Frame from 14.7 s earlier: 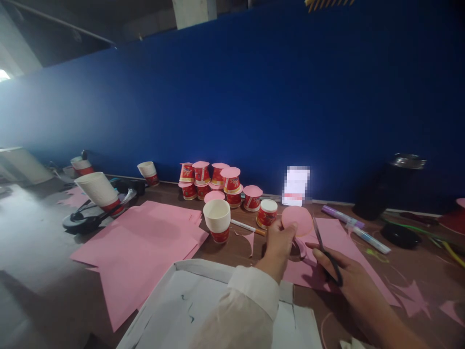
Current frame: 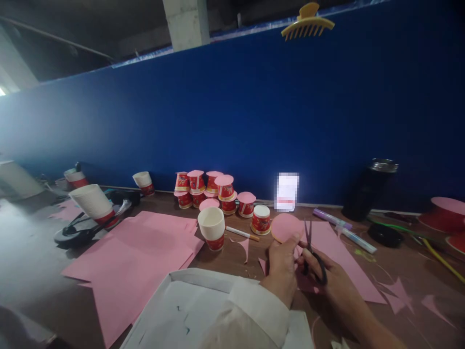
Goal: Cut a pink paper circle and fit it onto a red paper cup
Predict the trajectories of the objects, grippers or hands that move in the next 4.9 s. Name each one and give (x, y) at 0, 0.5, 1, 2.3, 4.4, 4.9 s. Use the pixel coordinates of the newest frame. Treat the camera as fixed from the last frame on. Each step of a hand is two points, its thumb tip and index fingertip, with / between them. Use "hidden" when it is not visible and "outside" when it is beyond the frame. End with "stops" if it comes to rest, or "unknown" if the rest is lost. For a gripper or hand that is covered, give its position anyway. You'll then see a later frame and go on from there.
pink paper circle: (286, 229) (288, 231) (287, 231) (287, 231) (287, 225) (255, 211)
black-handled scissors: (311, 253) (309, 253) (308, 253) (309, 253) (329, 252) hidden
left hand: (303, 229)/(293, 239) (304, 229)/(299, 243) (302, 231)/(297, 244) (302, 229)/(301, 240) (300, 230)/(290, 231) (262, 216)/(262, 219)

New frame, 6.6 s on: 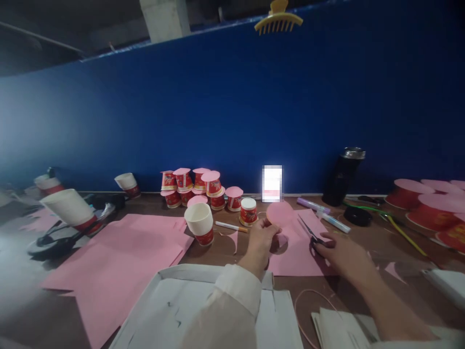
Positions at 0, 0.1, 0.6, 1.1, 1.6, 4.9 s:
pink paper circle: (280, 214) (272, 210) (264, 204) (263, 202) (270, 204) (287, 227)
black-handled scissors: (315, 239) (310, 233) (298, 230) (285, 244) (285, 240) (313, 257)
left hand: (284, 222)/(276, 222) (277, 216)/(269, 218) (269, 211)/(262, 216) (266, 208)/(261, 215) (274, 211)/(269, 219) (290, 236)/(286, 237)
right hand: (316, 241)/(316, 235) (309, 233)/(309, 228) (295, 234)/(291, 226) (279, 246)/(274, 240) (278, 247)/(276, 241) (329, 217)/(337, 224)

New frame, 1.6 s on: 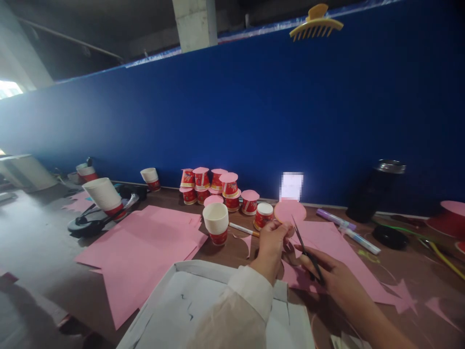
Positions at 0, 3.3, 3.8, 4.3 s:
pink paper circle: (290, 212) (307, 238) (308, 252) (311, 258)
black-handled scissors: (306, 252) (339, 275) stops
white and blue glue pen: (361, 240) (360, 240) (337, 237) (329, 246)
left hand: (294, 219)/(286, 228) (309, 248)/(305, 249) (304, 257)/(308, 258) (309, 270)/(305, 272)
right hand: (298, 258)/(294, 251) (354, 234)/(364, 243) (329, 242)/(329, 245) (317, 248)/(323, 253)

